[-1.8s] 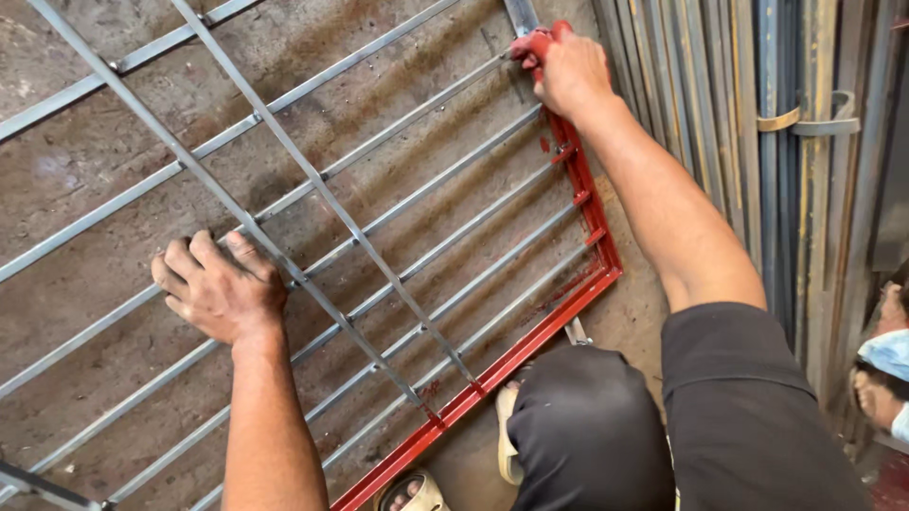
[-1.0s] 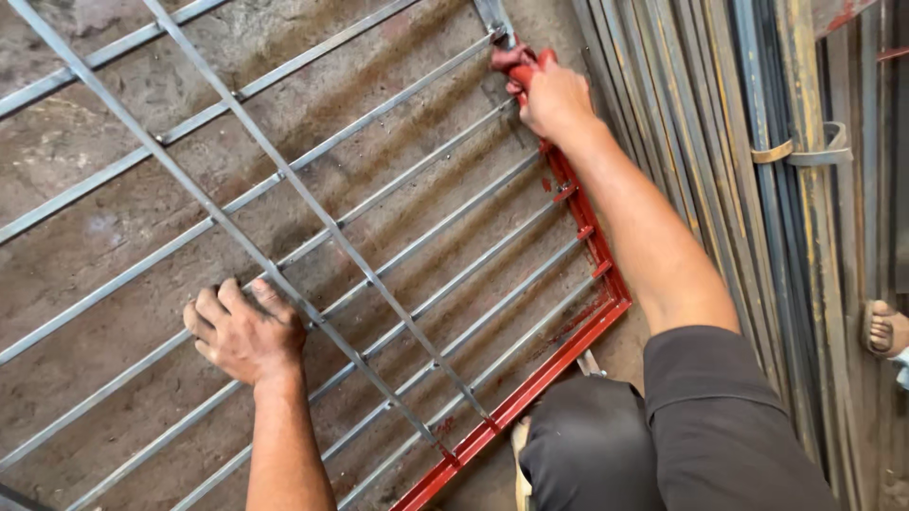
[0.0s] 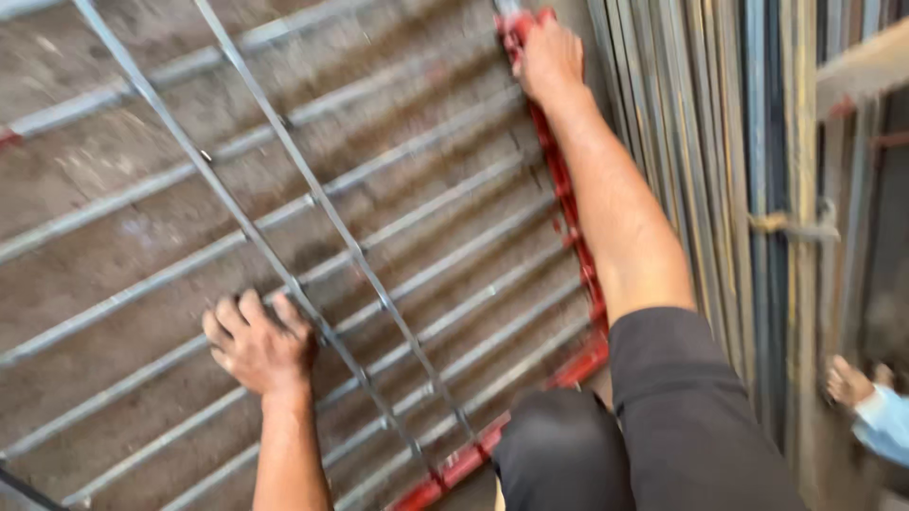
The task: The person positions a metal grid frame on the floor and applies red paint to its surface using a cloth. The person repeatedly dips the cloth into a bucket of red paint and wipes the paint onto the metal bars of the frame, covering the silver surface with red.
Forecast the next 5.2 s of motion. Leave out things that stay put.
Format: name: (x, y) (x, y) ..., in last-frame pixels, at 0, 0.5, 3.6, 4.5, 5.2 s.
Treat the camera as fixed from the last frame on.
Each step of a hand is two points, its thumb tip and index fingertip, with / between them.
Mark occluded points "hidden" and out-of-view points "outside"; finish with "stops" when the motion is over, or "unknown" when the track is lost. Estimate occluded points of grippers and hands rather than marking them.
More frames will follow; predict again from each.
red paint-soaked cloth: (517, 33) (517, 69) (465, 393) (477, 440) (447, 406)
right hand: (513, 43)/(510, 36) (510, 68)/(500, 66) (479, 403)/(466, 382) (488, 447)/(459, 445) (456, 413)/(435, 410)

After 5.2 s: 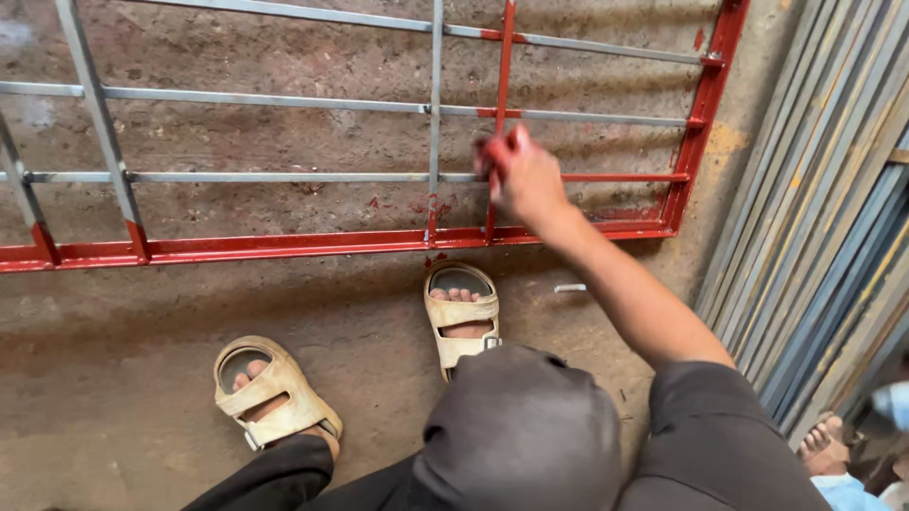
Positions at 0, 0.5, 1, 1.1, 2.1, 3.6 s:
red paint-soaked cloth: (494, 155) (426, 222) (490, 56) (458, 177) outside outside
left hand: (102, 39)/(76, 21) outside (260, 40)/outside (286, 31)/outside (279, 27)/(213, 25) (277, 22)/(207, 26)
right hand: (496, 173)/(482, 146) (433, 256)/(410, 221) (471, 80)/(479, 62) (450, 175)/(450, 161) outside outside

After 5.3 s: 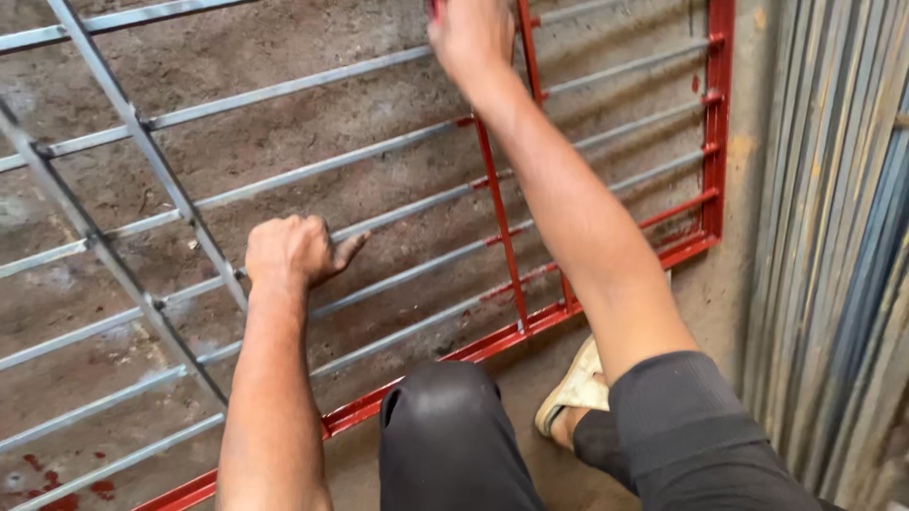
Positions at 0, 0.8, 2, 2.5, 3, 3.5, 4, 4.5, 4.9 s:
red paint-soaked cloth: hidden (540, 290) (488, 20) (540, 74) (510, 162) (530, 215) (564, 261) (518, 284) (528, 273)
left hand: (366, 240)/(311, 254) (366, 235)/(303, 245) (362, 243)/(302, 257) (365, 237)/(306, 247) (365, 237)/(303, 248) (362, 239)/(299, 248) (363, 233)/(299, 239) stops

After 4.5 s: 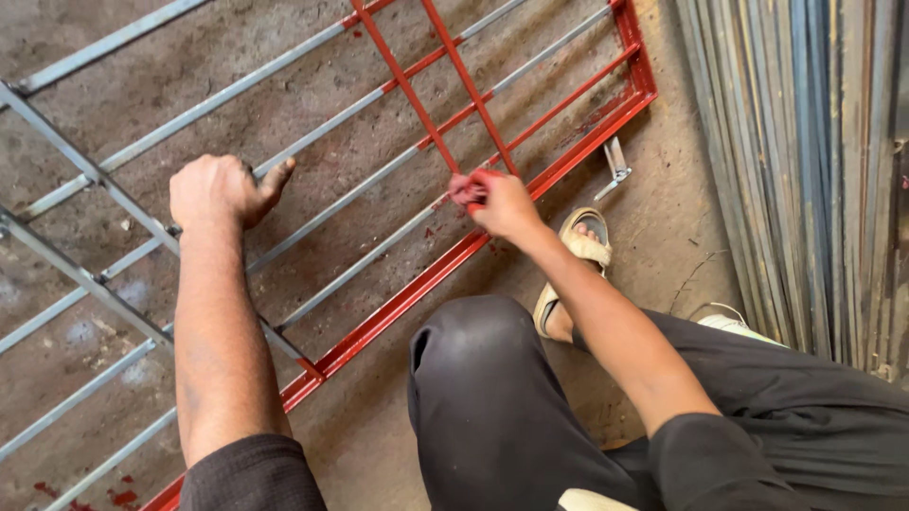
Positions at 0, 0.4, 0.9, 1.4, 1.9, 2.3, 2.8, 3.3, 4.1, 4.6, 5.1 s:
red paint-soaked cloth: (469, 190) (480, 184) (484, 97) (647, 49) (560, 21) outside outside outside outside outside outside
left hand: (293, 167)/(234, 195) (292, 171)/(232, 201) (292, 174)/(234, 206) (291, 171)/(233, 200) (292, 174)/(240, 209) (299, 178)/(251, 213) (296, 173)/(248, 210) (263, 130)/(229, 160) outside/(193, 21) outside/(202, 20) outside/(203, 31)
right hand: (472, 200)/(467, 179) (486, 193)/(472, 174) (480, 106)/(474, 94) (641, 61)/(627, 54) outside outside outside outside outside outside outside

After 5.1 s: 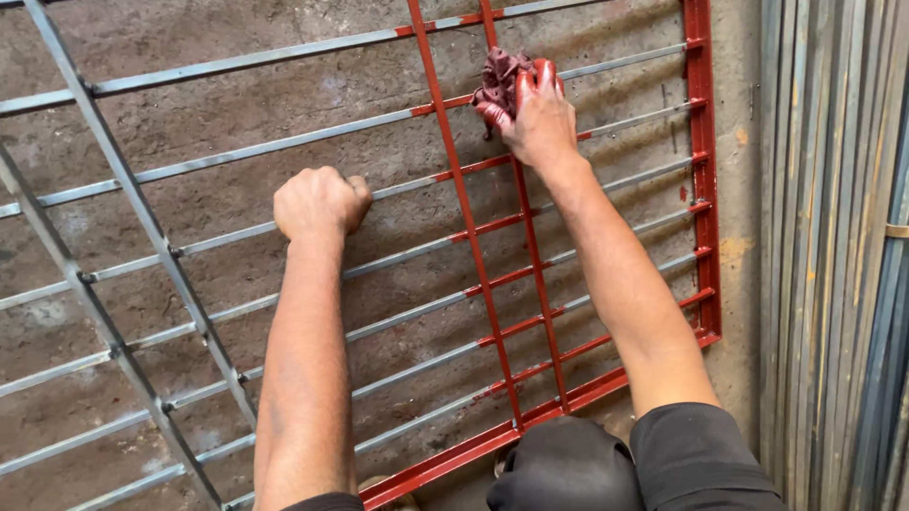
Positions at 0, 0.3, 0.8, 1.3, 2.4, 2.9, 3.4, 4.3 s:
red paint-soaked cloth: (500, 85) (515, 46) (492, 71) (447, 15) outside outside (675, 38) (545, 93)
right hand: (487, 108)/(519, 76) (497, 80)/(501, 40) (501, 97)/(485, 61) (460, 45)/(448, 16) outside (568, 25)/(557, 5) (673, 38)/(674, 34) (543, 110)/(541, 88)

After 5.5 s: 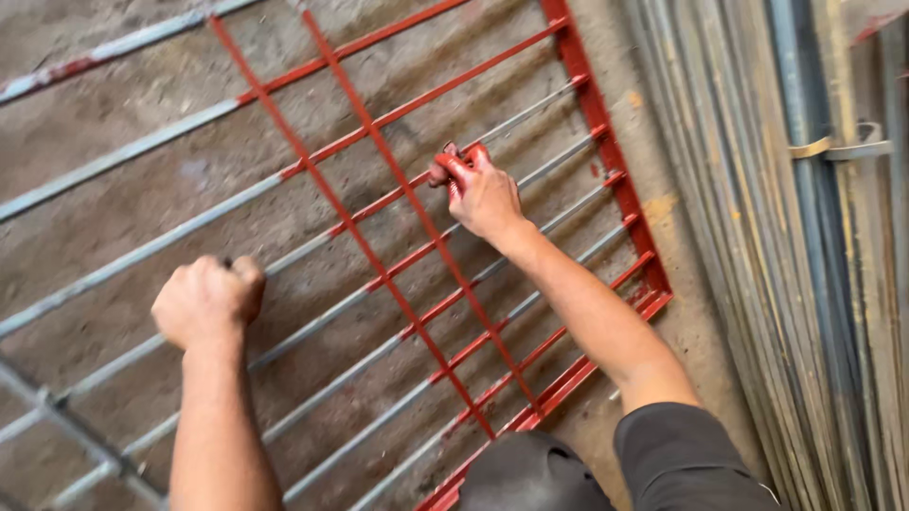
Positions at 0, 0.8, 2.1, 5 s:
red paint-soaked cloth: (450, 168) (419, 172) (594, 172) (526, 373)
right hand: (451, 183)/(443, 160) (430, 176)/(420, 165) (588, 170)/(589, 169) (536, 373)/(514, 350)

